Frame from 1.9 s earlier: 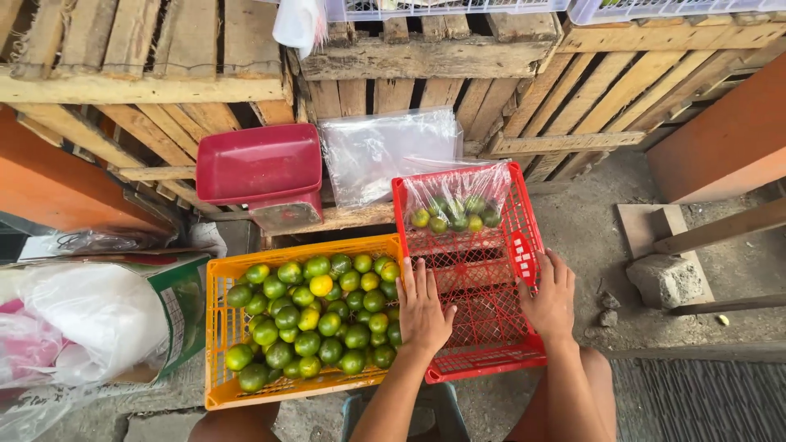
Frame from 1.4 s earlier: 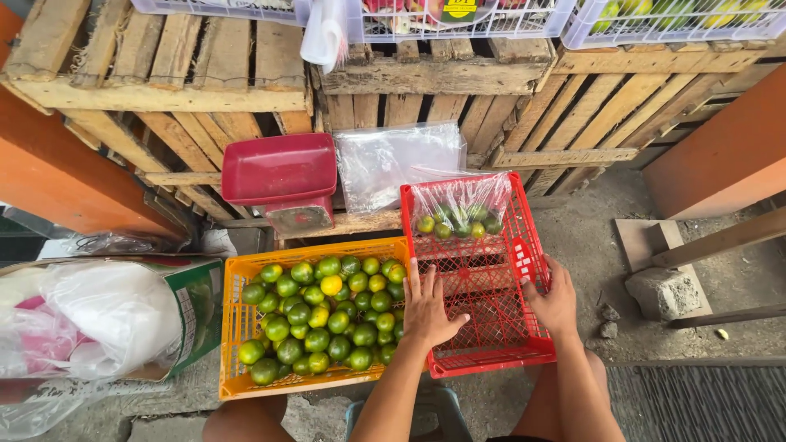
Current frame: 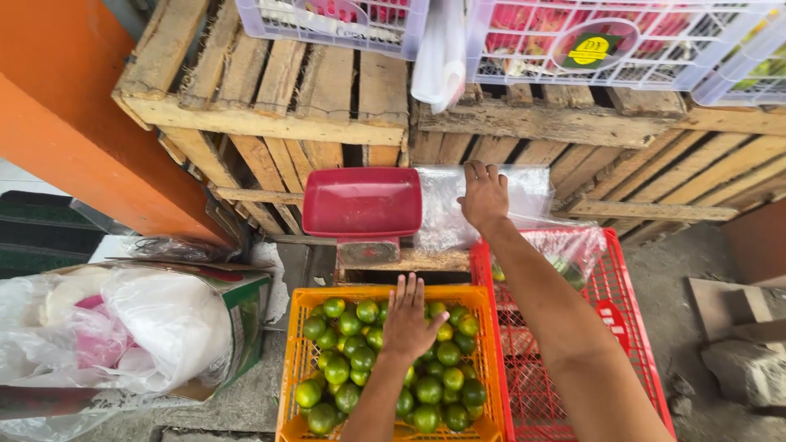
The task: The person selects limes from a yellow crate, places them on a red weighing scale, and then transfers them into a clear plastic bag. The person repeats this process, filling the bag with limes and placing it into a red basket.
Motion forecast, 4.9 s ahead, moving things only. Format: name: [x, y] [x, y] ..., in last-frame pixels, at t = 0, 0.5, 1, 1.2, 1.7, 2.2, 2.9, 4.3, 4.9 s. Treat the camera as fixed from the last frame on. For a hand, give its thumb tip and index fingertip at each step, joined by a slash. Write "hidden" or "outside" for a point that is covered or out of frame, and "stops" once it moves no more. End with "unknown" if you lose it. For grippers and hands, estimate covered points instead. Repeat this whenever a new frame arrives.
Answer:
clear plastic bag: [481, 206] [481, 198] [579, 202] [555, 340] [501, 439] [529, 440] [527, 386] stops
light green lime: hidden hidden hidden hidden hidden hidden hidden [369, 221] [350, 212]
left hand: [448, 313]/[422, 282] [446, 313]/[419, 277] [447, 312]/[427, 286] [502, 413]/[477, 337] [418, 401]/[430, 392] [448, 404]/[447, 390] [362, 391]/[342, 373] [372, 387]/[347, 367] [369, 385]/[346, 367]
right hand: [460, 201]/[467, 166] [475, 170]/[467, 177] [561, 274]/[565, 272] [505, 383]/[502, 377] [566, 438]/[592, 387] [544, 400]/[541, 390] [456, 388]/[459, 356] [360, 232]/[377, 206] [355, 212]/[357, 194]

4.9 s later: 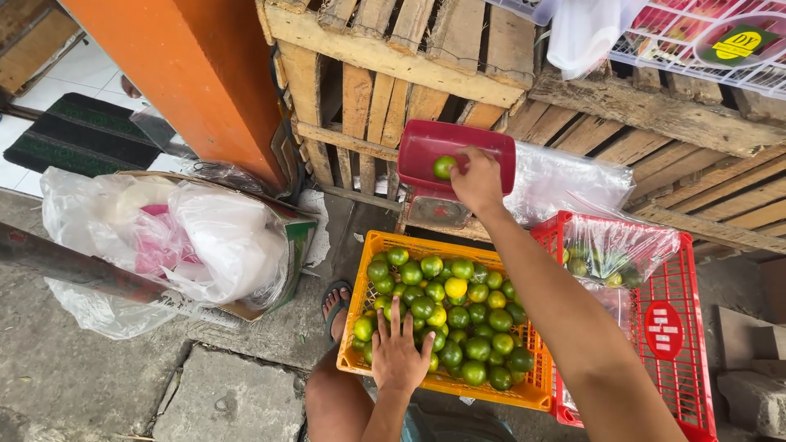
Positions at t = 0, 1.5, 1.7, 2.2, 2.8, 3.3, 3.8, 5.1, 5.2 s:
yellow lime: [456, 287] [468, 265] [487, 194] [470, 180] stops
green lime: hidden hidden hidden hidden [463, 288] [469, 284] [500, 171] stops
right hand: [451, 168]/[455, 151] [462, 274]/[469, 254] [482, 203]/[492, 177] [474, 182]/[482, 169] [466, 306]/[452, 277] [456, 294]/[472, 275] [490, 183]/[507, 159] [477, 298]/[493, 272] [468, 286]/[489, 272]

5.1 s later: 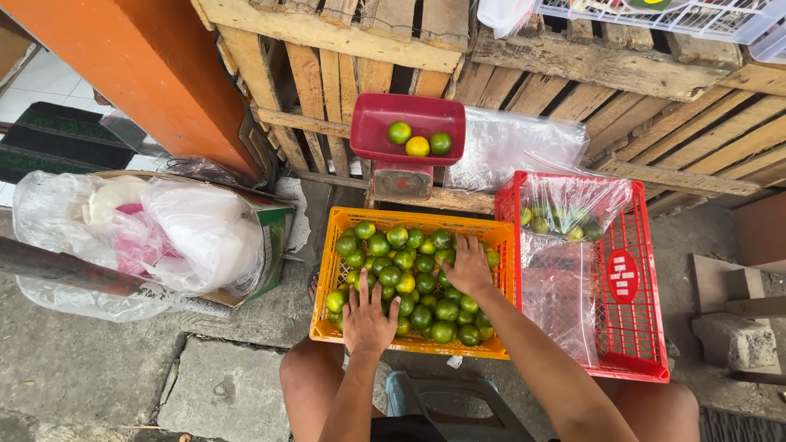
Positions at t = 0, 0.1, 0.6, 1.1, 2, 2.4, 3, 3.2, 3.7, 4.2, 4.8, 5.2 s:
dark green lime: [442, 238] [442, 239] [432, 207] [437, 126] [420, 118] stops
yellow-green lime: [491, 258] [491, 258] [491, 258] [491, 258] [491, 258] [491, 258] [481, 253] [481, 253] [441, 173] [379, 131] stops
right hand: [443, 262]/[457, 235] [433, 251]/[454, 236] [421, 219]/[439, 200] [432, 137]/[442, 112] [464, 207]/[459, 199] [474, 282]/[471, 255] [478, 298]/[469, 269] [475, 291]/[469, 272] [431, 188]/[439, 162] [435, 149]/[435, 134] [456, 302]/[454, 273] [456, 297]/[458, 276]

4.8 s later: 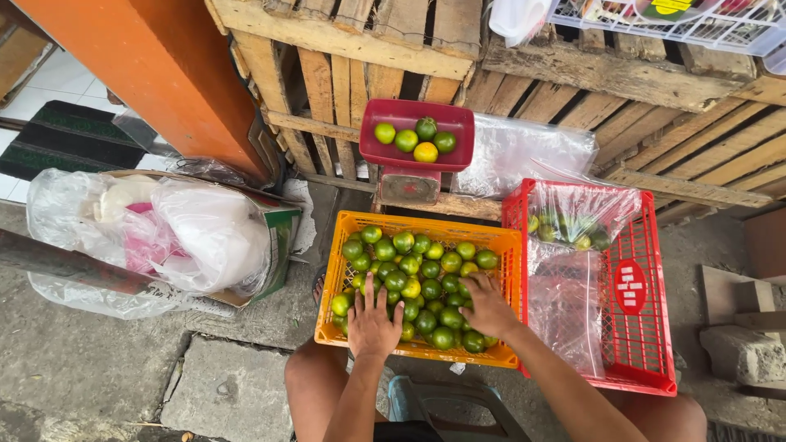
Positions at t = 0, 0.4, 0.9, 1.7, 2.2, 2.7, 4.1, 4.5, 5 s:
green lime: [481, 285] [478, 285] [449, 190] [424, 130] stops
green lime: [451, 317] [451, 317] [451, 317] [451, 317] [451, 317] [453, 319] [381, 123] stops
right hand: [460, 310]/[458, 280] [460, 305]/[462, 283] [442, 200]/[451, 178] [463, 213]/[460, 207] [467, 320]/[452, 301] [462, 332]/[447, 308] [390, 125]/[387, 110] [456, 230]/[452, 220] [458, 340]/[457, 326]

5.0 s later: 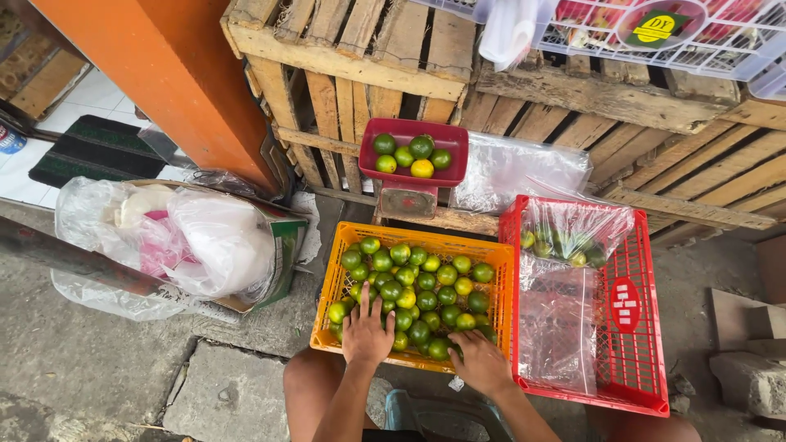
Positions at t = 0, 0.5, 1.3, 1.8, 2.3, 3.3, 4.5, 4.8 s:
clear plastic bag: [558, 325] [558, 325] [558, 325] [549, 323] [576, 326] [554, 308] [533, 364] [541, 374]
left hand: [395, 313]/[379, 298] [394, 313]/[378, 298] [392, 314]/[378, 299] [391, 316]/[379, 299] [425, 328]/[424, 307] [509, 367]/[509, 363] [448, 340]/[447, 366] [457, 363]/[455, 370]
right hand: [450, 351]/[450, 337] [451, 350]/[451, 341] [563, 320]/[559, 310] [570, 336]/[575, 325] [588, 328]/[586, 322] [511, 394]/[524, 362] [601, 372]/[594, 359] [613, 375]/[608, 379]

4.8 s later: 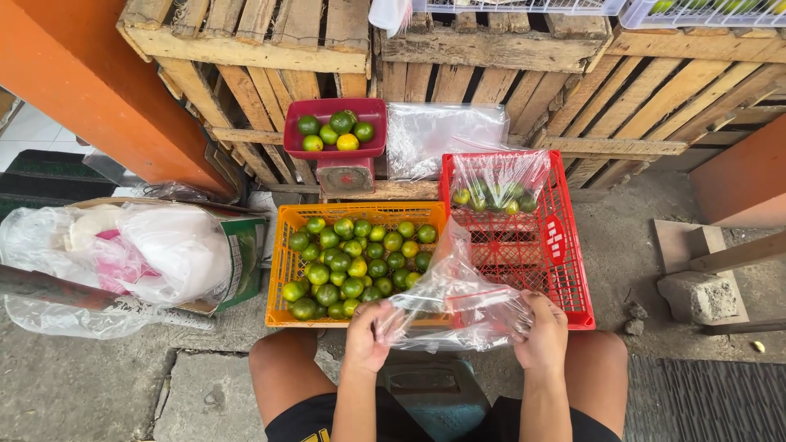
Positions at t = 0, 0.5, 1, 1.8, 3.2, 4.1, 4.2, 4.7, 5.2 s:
clear plastic bag: [454, 301] [477, 300] [459, 294] [463, 271] [461, 292] [448, 264] [448, 263] [473, 272] [471, 276]
left hand: [389, 309]/[385, 315] [458, 319]/[455, 302] [394, 275]/[402, 271] [385, 285]/[386, 287] [398, 311]/[397, 301] [380, 284]/[371, 270] [380, 283]/[373, 268] [411, 280]/[408, 290] [392, 274]/[393, 273]
right hand: [526, 294]/[522, 298] [527, 290]/[535, 316] [500, 307]/[528, 288] [536, 301]/[527, 294] [552, 301]/[549, 308] [544, 296]/[539, 279] [546, 296]/[537, 278] [551, 297]/[547, 283] [572, 294]/[561, 296]

